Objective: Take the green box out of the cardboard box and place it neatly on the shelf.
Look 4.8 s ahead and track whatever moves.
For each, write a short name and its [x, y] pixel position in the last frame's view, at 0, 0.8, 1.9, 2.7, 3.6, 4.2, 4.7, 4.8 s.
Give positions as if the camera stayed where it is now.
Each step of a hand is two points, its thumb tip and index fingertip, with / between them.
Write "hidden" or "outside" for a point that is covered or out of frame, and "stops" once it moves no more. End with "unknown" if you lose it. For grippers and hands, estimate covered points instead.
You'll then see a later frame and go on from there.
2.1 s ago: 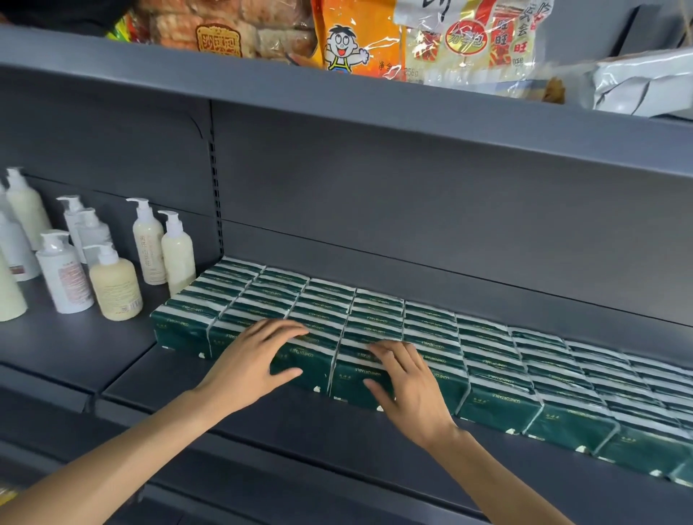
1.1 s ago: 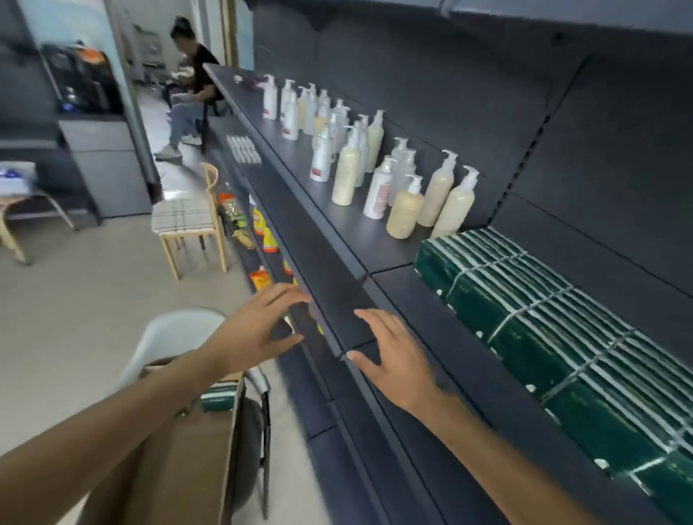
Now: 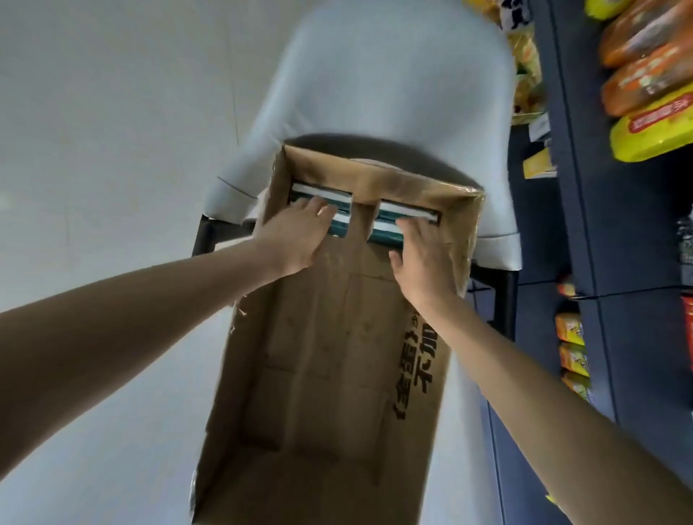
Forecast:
left hand: [315, 243]/[333, 202] [305, 240]/[319, 223] unknown
right hand: [393, 253]/[401, 222] [411, 256]/[410, 244] unknown

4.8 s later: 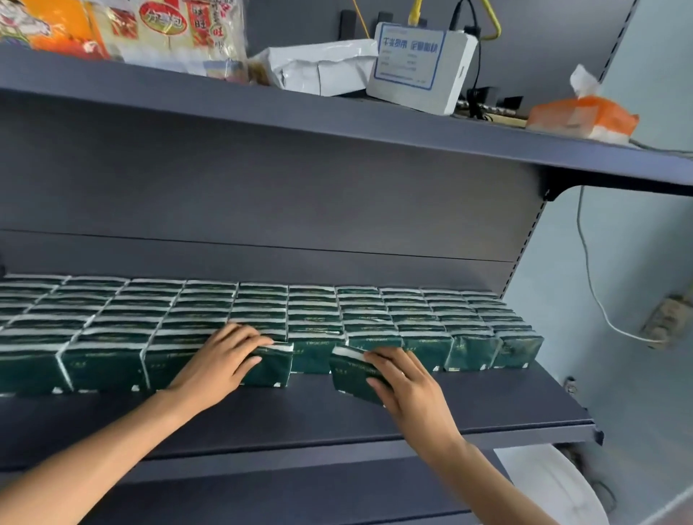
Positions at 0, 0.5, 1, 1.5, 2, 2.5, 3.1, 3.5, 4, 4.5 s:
green tissue pack: [360, 375] [351, 380] [343, 381] [322, 361] [313, 362] stops
left hand: [259, 357]/[268, 342] [251, 359]/[258, 341] [251, 363]/[258, 340] [250, 362]/[258, 340] [251, 361]/[259, 340] [252, 359]/[259, 340] [252, 359]/[259, 339] [255, 359]/[252, 344] [241, 363]/[236, 322] [137, 439]/[117, 385]
right hand: [373, 376]/[368, 355] [362, 380]/[355, 361] [354, 380]/[347, 362] [331, 363]/[325, 345] [325, 361]/[316, 347] [329, 372]/[325, 345] [323, 369]/[325, 341] [326, 365]/[326, 346] [314, 346]/[312, 324] [217, 399]/[204, 354]

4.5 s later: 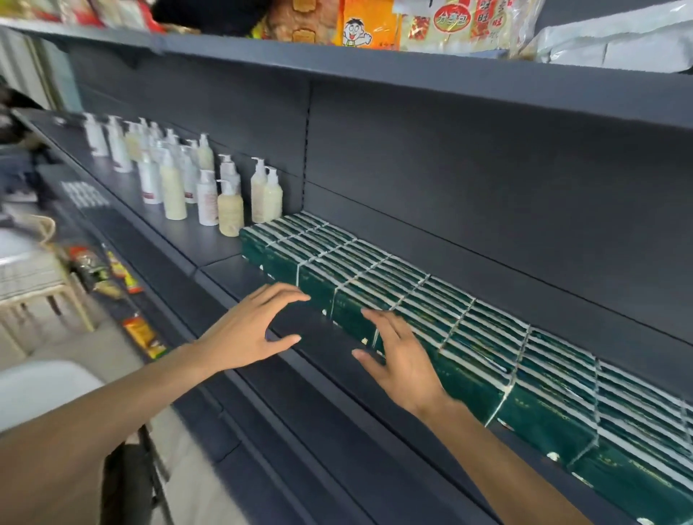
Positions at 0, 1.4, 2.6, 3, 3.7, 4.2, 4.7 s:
green tissue pack: hidden outside [13, 483] [2, 469] outside [126, 337] [310, 360]
green tissue pack: hidden outside [71, 456] [46, 448] [62, 377] [181, 338] [397, 413]
left hand: [301, 336]/[308, 295] outside outside/[4, 476] outside outside [96, 337]/[107, 308] [287, 357]/[298, 331]
right hand: [357, 346]/[365, 307] outside [87, 450]/[85, 445] [62, 449]/[60, 436] [73, 381]/[80, 359] [193, 342]/[203, 321] [416, 422]/[433, 401]

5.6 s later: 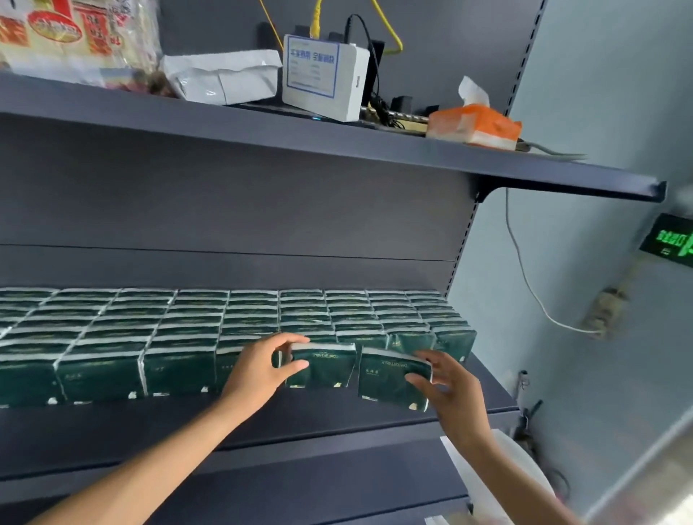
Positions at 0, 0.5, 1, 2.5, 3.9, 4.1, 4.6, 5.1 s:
green tissue pack: [394, 379] [389, 378] [378, 363] [363, 366] [360, 364] stops
left hand: [306, 366]/[310, 344] [308, 357]/[311, 338] [300, 356]/[302, 335] [300, 357]/[297, 341] [304, 358]/[294, 346] [304, 356]/[295, 346] [312, 361]/[309, 337] [332, 372]/[331, 340]
right hand: [406, 378]/[414, 359] [401, 371]/[408, 353] [390, 355]/[395, 339] [377, 357]/[380, 344] [383, 357]/[382, 340] [385, 353]/[383, 340] [384, 352]/[382, 333] [402, 364]/[400, 335]

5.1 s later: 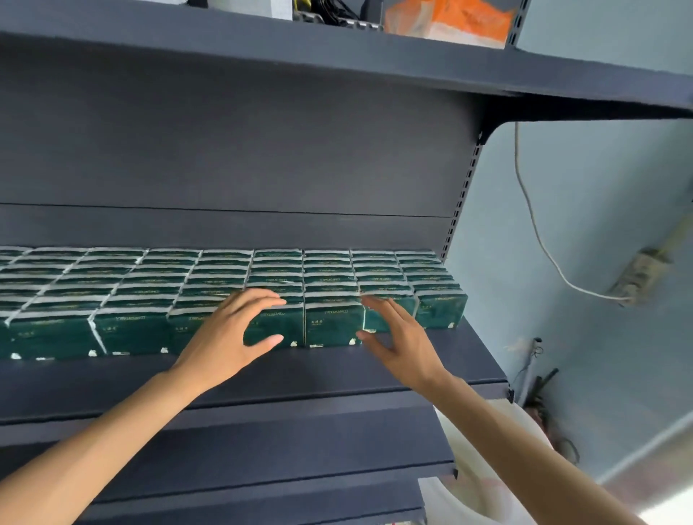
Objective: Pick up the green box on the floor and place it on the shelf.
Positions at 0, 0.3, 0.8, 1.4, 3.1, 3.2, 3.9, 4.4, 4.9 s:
green tissue pack: hidden hidden outside outside outside outside outside outside [426, 382]
green tissue pack: hidden hidden outside outside hidden outside outside outside [539, 458]
left hand: [281, 337]/[284, 302] [286, 374]/[295, 334] [333, 513]/[353, 477] outside outside outside outside outside/[466, 510] [407, 380]/[423, 352]
right hand: [361, 330]/[363, 298] [379, 385]/[390, 342] outside outside unknown

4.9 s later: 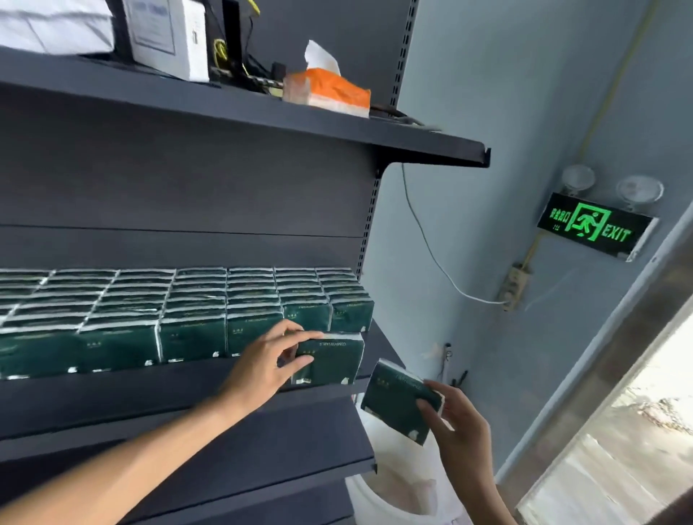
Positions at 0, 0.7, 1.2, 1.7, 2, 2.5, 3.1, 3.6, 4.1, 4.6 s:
green tissue pack: [326, 360] [320, 326] [315, 323] [311, 325] stops
green tissue pack: [402, 402] [397, 345] [385, 323] [380, 325] [378, 326] [374, 318] [359, 318] stops
left hand: [312, 362]/[323, 337] [309, 329]/[315, 309] [305, 324]/[307, 307] [299, 329]/[298, 310] [298, 328]/[299, 309] [298, 328]/[299, 310] [299, 326]/[300, 309] [299, 325]/[300, 308] [309, 318]/[302, 308] [318, 323]/[310, 291]
right hand: [420, 405]/[426, 386] [410, 349]/[413, 331] [395, 324]/[397, 309] [389, 327]/[391, 313] [388, 327]/[389, 312] [383, 319]/[384, 303] [371, 319]/[370, 307] [362, 322]/[362, 305] [363, 325]/[362, 306] [364, 313]/[365, 292]

